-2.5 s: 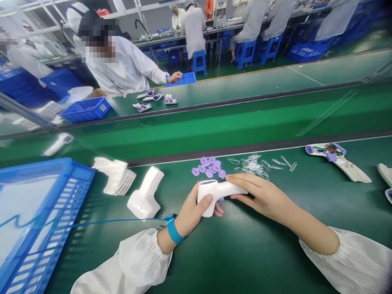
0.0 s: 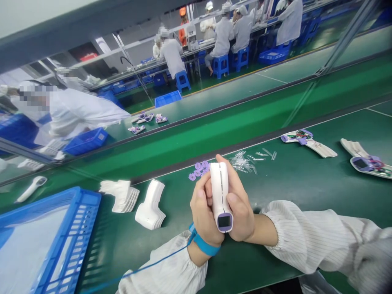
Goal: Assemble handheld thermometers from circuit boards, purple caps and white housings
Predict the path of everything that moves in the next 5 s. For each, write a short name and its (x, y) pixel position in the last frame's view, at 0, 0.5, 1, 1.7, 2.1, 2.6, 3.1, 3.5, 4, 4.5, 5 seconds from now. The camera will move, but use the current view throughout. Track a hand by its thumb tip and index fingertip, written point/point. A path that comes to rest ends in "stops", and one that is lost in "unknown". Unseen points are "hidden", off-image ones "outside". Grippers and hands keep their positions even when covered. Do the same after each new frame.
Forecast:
white and purple thermometer: (220, 196) (217, 206) (215, 214) (204, 203) (211, 200) (200, 200) (201, 202) (202, 204) (205, 180) (203, 189) (205, 189)
purple cap: hidden hidden hidden (208, 162) (205, 190) (202, 195) (202, 196) (206, 200) (222, 165) hidden hidden

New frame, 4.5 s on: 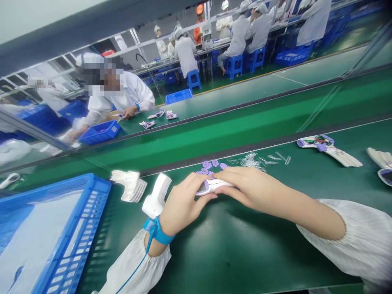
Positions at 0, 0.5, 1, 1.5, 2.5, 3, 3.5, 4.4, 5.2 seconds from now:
white and purple thermometer: (212, 187) (213, 187) (210, 186) (209, 170) (222, 183) (202, 207) (219, 210) (231, 168) (144, 150)
purple cap: hidden hidden hidden hidden (263, 206) (229, 258) (230, 247) (237, 214) (164, 150)
left hand: (215, 194)/(212, 180) (221, 195)/(214, 186) (209, 189)/(211, 182) (208, 186)/(196, 158) (198, 186)/(205, 177) (170, 160)/(196, 179) (183, 159)/(186, 140) (215, 169)/(225, 175) (142, 182)/(143, 180)
right hand: (217, 187)/(213, 184) (217, 182)/(219, 188) (216, 189)/(209, 182) (216, 169)/(213, 173) (214, 177)/(220, 196) (217, 162)/(208, 183) (203, 159)/(180, 149) (258, 100)/(240, 142) (260, 150)/(261, 151)

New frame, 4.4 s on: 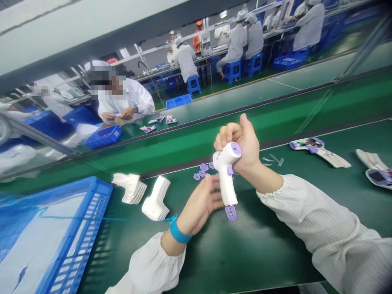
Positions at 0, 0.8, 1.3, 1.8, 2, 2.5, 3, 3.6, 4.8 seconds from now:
white and purple thermometer: (226, 169) (144, 153) stops
thermometer housing with circuit board: (318, 150) (318, 150) (328, 153) (231, 240) (223, 229) (217, 205) (225, 214) (202, 201) (194, 204)
purple cap: (231, 212) (163, 153) hidden hidden hidden hidden hidden hidden hidden
small clear plastic strip: hidden hidden hidden hidden hidden hidden (256, 165) (240, 212) hidden
left hand: (209, 170)/(220, 175) (142, 183)/(143, 182) (162, 244)/(168, 241) (225, 219)/(228, 205) (223, 211)/(222, 207) (222, 212)/(221, 213) (226, 217)/(225, 219) (200, 192)/(204, 197) (211, 194)/(213, 188)
right hand: (244, 107)/(230, 144) (254, 152)/(256, 153) (324, 154)/(334, 155) (240, 218)/(236, 204) (232, 211)/(226, 196) (226, 203)/(227, 206) (255, 164)/(266, 166) (242, 207)/(246, 210) (162, 190)/(153, 188)

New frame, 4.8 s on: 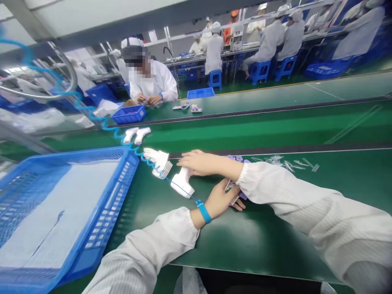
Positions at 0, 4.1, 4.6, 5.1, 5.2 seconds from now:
thermometer housing with circuit board: (235, 189) (305, 193) (305, 181) (256, 192) (256, 192)
white housing cover: (183, 179) (269, 193) (265, 184) (240, 196) (241, 198)
left hand: (245, 186)/(241, 182) (245, 167)/(259, 179) (261, 180)/(248, 166) (244, 189)/(235, 182) (244, 191)/(236, 184)
right hand: (189, 173)/(181, 170) (286, 176)/(260, 184) (269, 164)/(260, 158) (255, 176)/(251, 175) (254, 174)/(249, 174)

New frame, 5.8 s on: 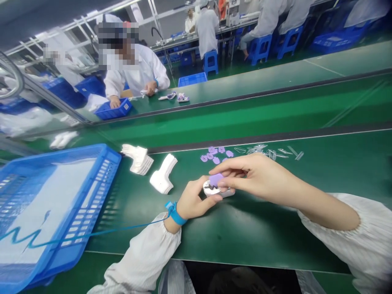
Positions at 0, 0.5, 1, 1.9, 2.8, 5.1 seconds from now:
thermometer housing with circuit board: (217, 189) (210, 188) (210, 173) (215, 177) (223, 180) (257, 219)
white housing cover: (216, 194) (208, 193) (213, 177) (216, 180) (221, 175) (251, 222)
purple cap: (216, 179) (215, 186) (227, 158) hidden (247, 194) (271, 268)
left hand: (222, 195)/(217, 185) (221, 195)/(218, 190) (218, 186)/(215, 170) (212, 181)/(214, 173) (203, 178)/(210, 183) (228, 146)/(266, 162)
right hand: (215, 181)/(209, 180) (212, 192)/(210, 190) (219, 165)/(216, 161) (218, 179)/(219, 182) (218, 176)/(222, 187) (257, 148)/(200, 185)

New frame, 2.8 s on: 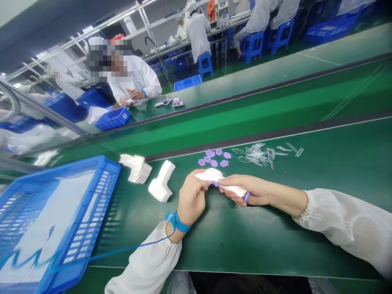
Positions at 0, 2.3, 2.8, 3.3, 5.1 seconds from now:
thermometer housing with circuit board: (220, 184) (248, 230) (236, 227) (235, 213) (237, 176)
white housing cover: (219, 179) (241, 234) (231, 229) (231, 217) (229, 181)
purple cap: (246, 197) (263, 288) (236, 245) (242, 258) hidden
left hand: (201, 183)/(208, 188) (215, 153)/(257, 165) (215, 164)/(216, 152) (209, 142)/(216, 117) unknown
right hand: (215, 180)/(220, 191) (240, 155)/(188, 196) unknown

